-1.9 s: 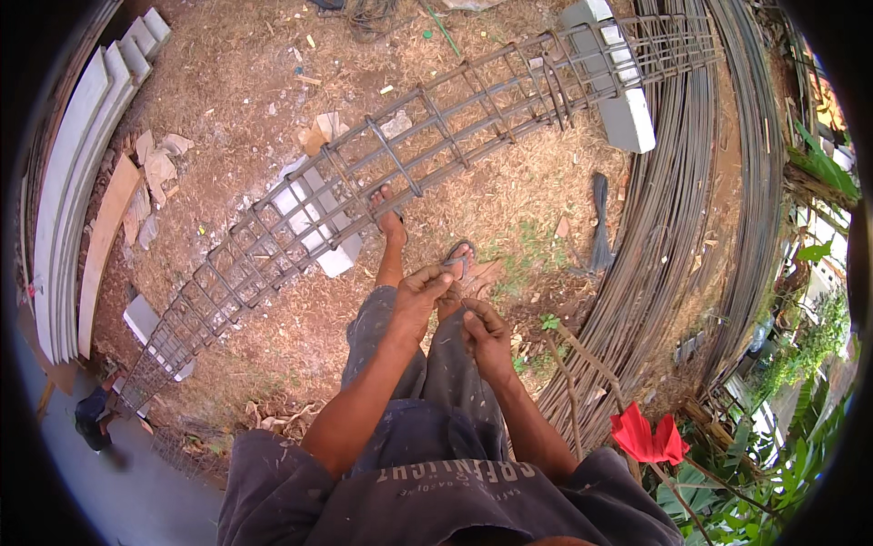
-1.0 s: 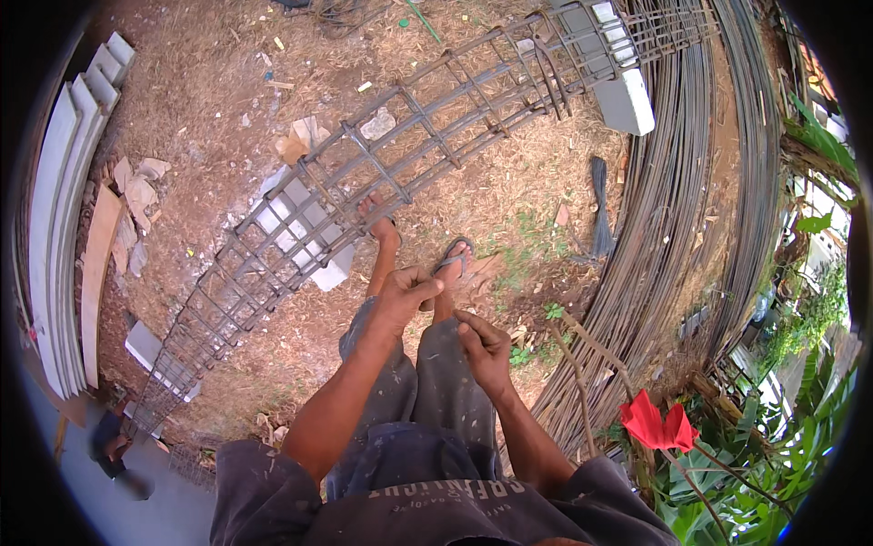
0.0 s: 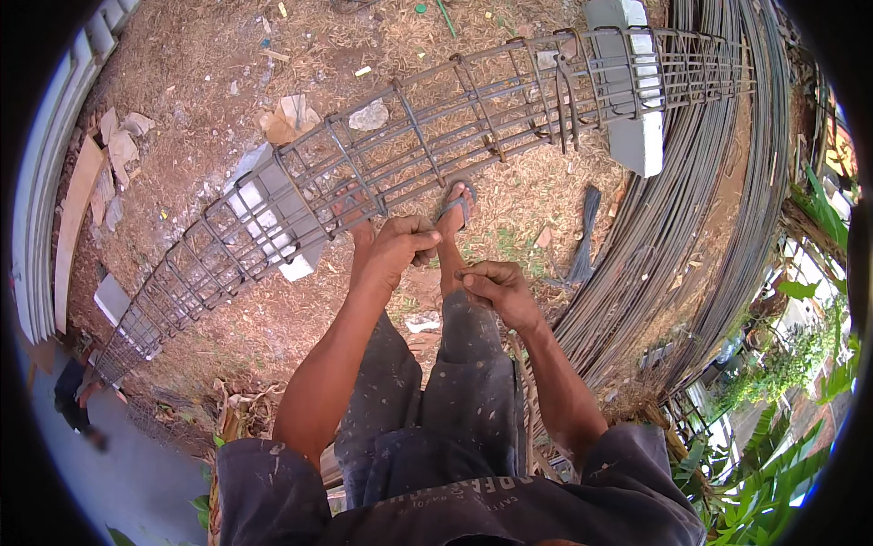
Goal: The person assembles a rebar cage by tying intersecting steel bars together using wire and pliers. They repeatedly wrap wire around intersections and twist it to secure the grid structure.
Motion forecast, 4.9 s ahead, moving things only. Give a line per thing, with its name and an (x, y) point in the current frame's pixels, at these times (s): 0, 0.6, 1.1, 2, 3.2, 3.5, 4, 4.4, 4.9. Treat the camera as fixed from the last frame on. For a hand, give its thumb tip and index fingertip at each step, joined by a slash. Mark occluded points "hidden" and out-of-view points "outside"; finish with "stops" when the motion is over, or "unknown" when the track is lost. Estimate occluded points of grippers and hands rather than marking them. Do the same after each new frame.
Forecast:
thin tie wire: (449, 257) (480, 229) (443, 220) (365, 198) hidden hidden hidden hidden hidden
left hand: (436, 233)/(436, 240) (473, 226)/(469, 224) (435, 207)/(434, 210) (362, 198)/(359, 184) (384, 195)/(370, 183) (384, 190)/(368, 177) (380, 189)/(364, 179) (377, 190)/(364, 181) (372, 190)/(361, 181)
right hand: (465, 277)/(457, 278) (498, 248)/(488, 237) (467, 240)/(457, 226) (431, 211)/(429, 199) (487, 154)/(489, 140) (436, 193)/(430, 164) (427, 215)/(417, 194) (434, 208)/(422, 186) (461, 199)/(458, 174)

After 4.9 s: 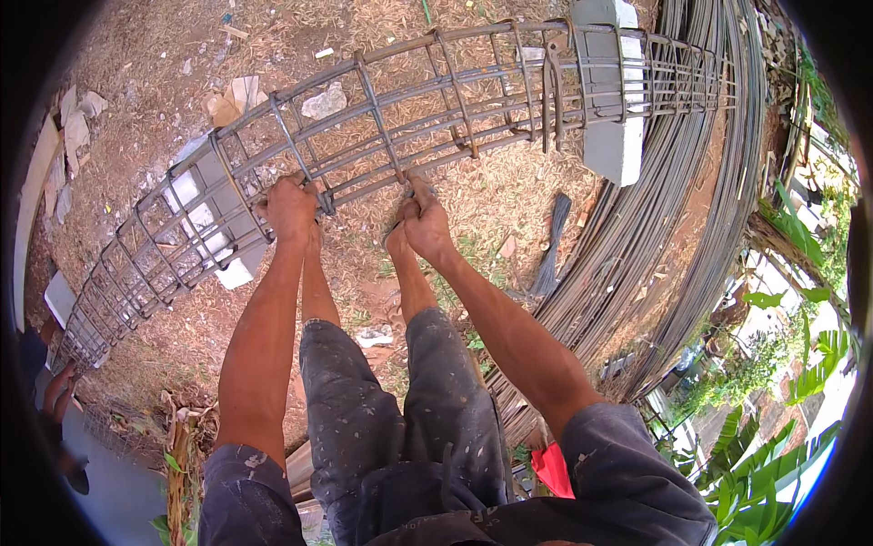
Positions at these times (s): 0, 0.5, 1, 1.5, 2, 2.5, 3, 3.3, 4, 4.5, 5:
thin tie wire: hidden hidden hidden hidden hidden (318, 183) (325, 177) (325, 184) (330, 213) (333, 211) (331, 205)
left hand: (315, 187)/(305, 176) (312, 187)/(302, 180) (313, 188)/(303, 186) (314, 185)/(303, 188) (320, 188)/(311, 189) (301, 174)/(293, 168) (315, 173)/(315, 174) (314, 179)/(311, 177) (325, 199)/(321, 175) (325, 184)/(326, 176) (323, 201)/(324, 203)
right hand: (417, 200)/(416, 171) (420, 185)/(421, 159) (416, 198)/(416, 168) (384, 204)/(377, 177) (375, 216)/(363, 200) (338, 188)/(329, 182) (338, 190)/(335, 185) (337, 183)/(343, 187) (331, 218)/(333, 216) (340, 217)/(340, 219) (547, 116)/(571, 100)

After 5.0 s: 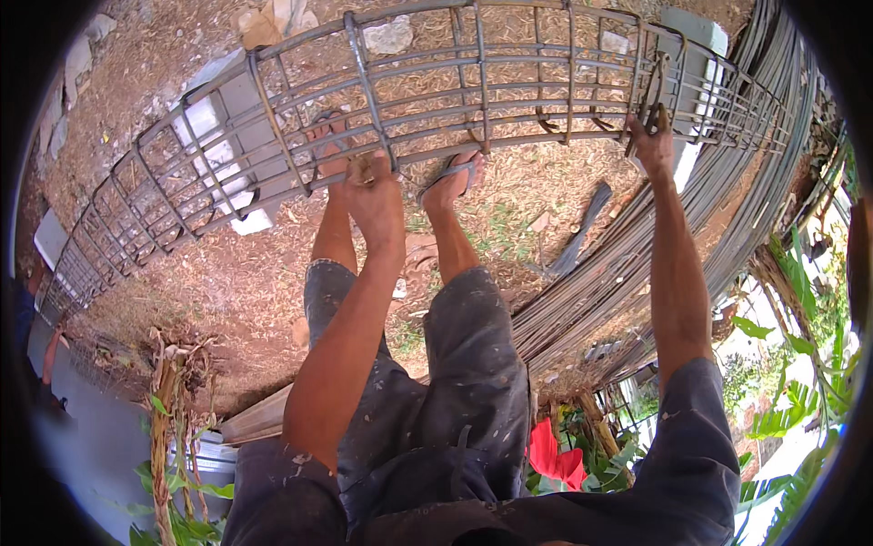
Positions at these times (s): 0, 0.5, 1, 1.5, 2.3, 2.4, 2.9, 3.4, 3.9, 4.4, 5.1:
steel tying pliers: (651, 101) (617, 108) (417, 124) (437, 156) (436, 164) (432, 179) (428, 165) (450, 133) (409, 179) (513, 221) (599, 101)
thin tie wire: (386, 160) (386, 148) (406, 140) (409, 148) (422, 147) hidden hidden hidden hidden (491, 210) (593, 287)
left hand: (379, 154)/(377, 155) (392, 137)/(403, 145) (412, 138)/(428, 144) (423, 142)/(436, 148) (472, 142)/(460, 153) (445, 151)/(447, 152) (433, 126)/(472, 120) (463, 107)/(473, 119) (437, 163)/(441, 169) (481, 207)/(490, 213) (591, 293)/(599, 295)
right hand: (627, 116)/(651, 106) (609, 153)/(609, 133) (513, 125)/(461, 101) (477, 171)/(506, 183) (493, 231)/(502, 229) (477, 233)/(492, 243) (465, 159)/(498, 210) (532, 176)/(542, 150) (451, 274)/(455, 272) (519, 261)/(486, 272) (578, 147)/(602, 113)

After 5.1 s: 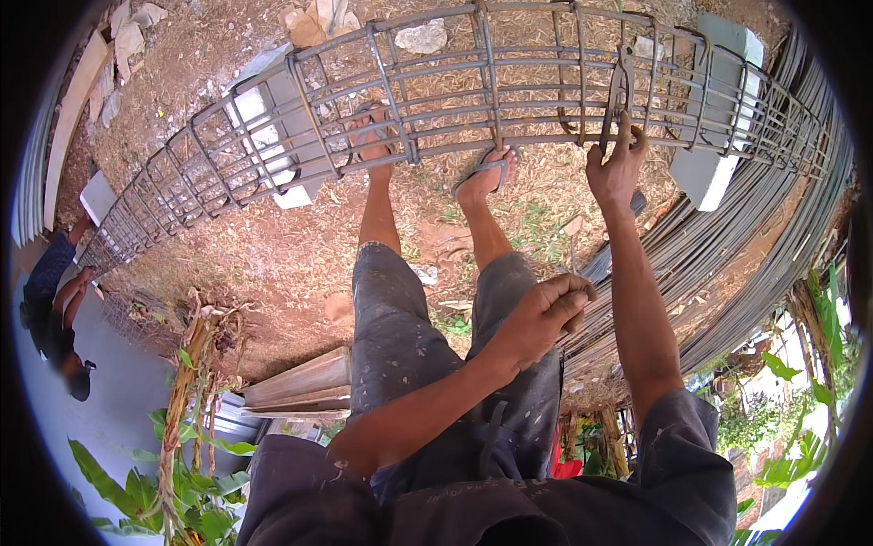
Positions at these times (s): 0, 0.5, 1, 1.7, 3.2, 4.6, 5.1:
thin tie wire: (589, 287) (449, 213) (373, 176) (341, 159) (331, 106) (329, 98) (319, 110)
left hand: (585, 292)/(596, 296) (427, 175)/(440, 178) (347, 153)/(360, 159) (331, 138)/(340, 135) (319, 92)/(320, 99) (327, 110)/(325, 100) (317, 121)/(316, 103)
right hand: (600, 149)/(625, 116) (458, 224)/(443, 233) (390, 188)/(389, 187) (354, 187)/(349, 177) (346, 121)/(345, 115) (332, 85)/(346, 84) (429, 127)/(445, 124)

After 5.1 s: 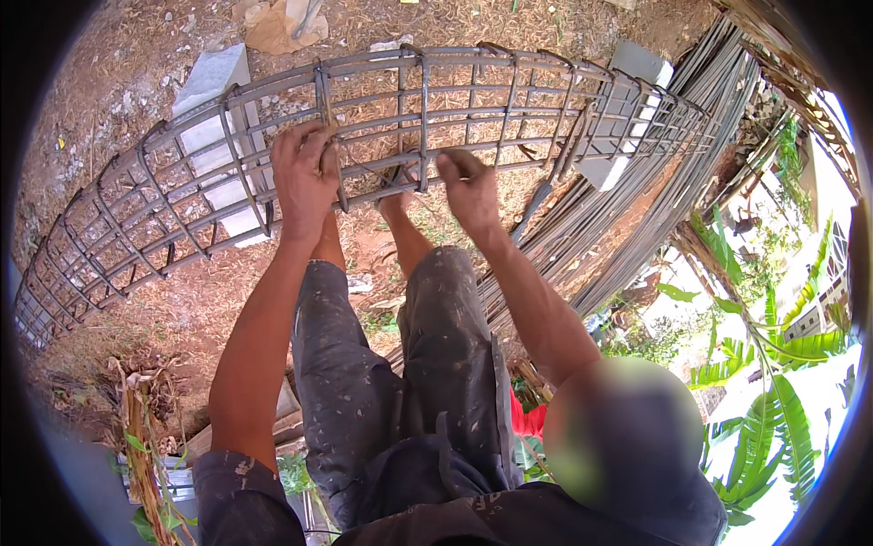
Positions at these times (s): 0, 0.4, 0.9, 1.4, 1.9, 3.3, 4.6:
steel tying pliers: (570, 141) (573, 132) (509, 149) (404, 125) (393, 122) (399, 155) (384, 214)
thin tie wire: (331, 136) (330, 153) (342, 153) (360, 136) (350, 141) (364, 140) hidden
left hand: (326, 148)/(331, 128) (334, 156)/(340, 159) (354, 146)/(353, 136) (365, 136)/(371, 136) (355, 138)/(361, 135) (395, 114)/(407, 132) (364, 161)/(369, 165)
right hand: (443, 158)/(447, 154) (555, 145)/(581, 130) (524, 184)/(513, 146) (464, 135)/(405, 105) (460, 121)/(412, 99) (429, 166)/(448, 198) (416, 261)/(427, 286)

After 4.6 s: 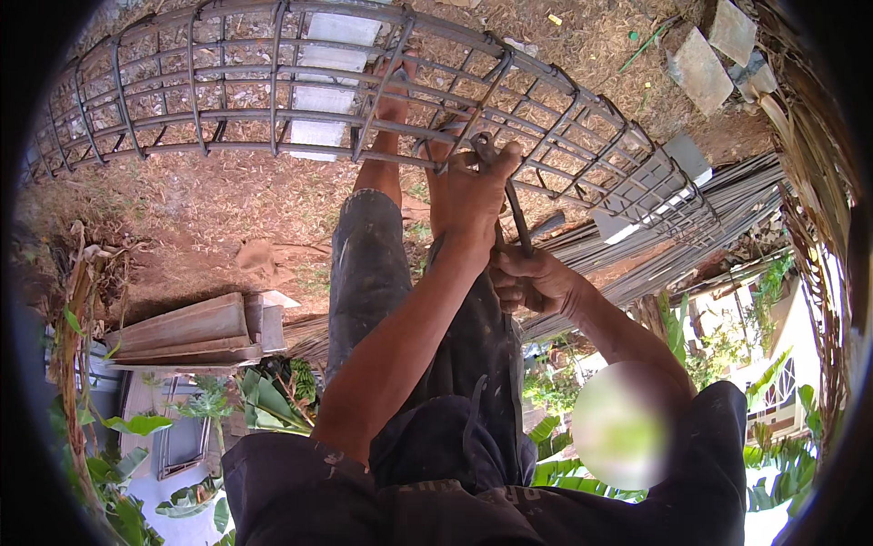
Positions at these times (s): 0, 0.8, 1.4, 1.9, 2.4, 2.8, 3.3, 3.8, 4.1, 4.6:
steel tying pliers: (509, 202) (579, 195) (585, 160) stops
thin tie wire: hidden (548, 284) (499, 229) (352, 114) (376, 114) (382, 128) (373, 120) (393, 128) (395, 107) (381, 122)
left hand: (491, 144)/(485, 147) (539, 296)/(544, 293) (495, 235)/(502, 228) (333, 126)/(330, 112) (358, 119)/(357, 113) (367, 120)/(368, 127) (357, 120)/(365, 117) (382, 114)/(382, 128) (387, 112)/(386, 125) (372, 116)/(372, 121)
right hand: (502, 248)/(496, 271) (566, 203)/(537, 195) (516, 203)/(509, 188) (437, 111)/(436, 115) (393, 114)/(396, 112) (374, 132)/(387, 121) (372, 116)/(399, 118) (397, 146)/(402, 132) (401, 99)/(414, 97) (475, 147)/(470, 151)

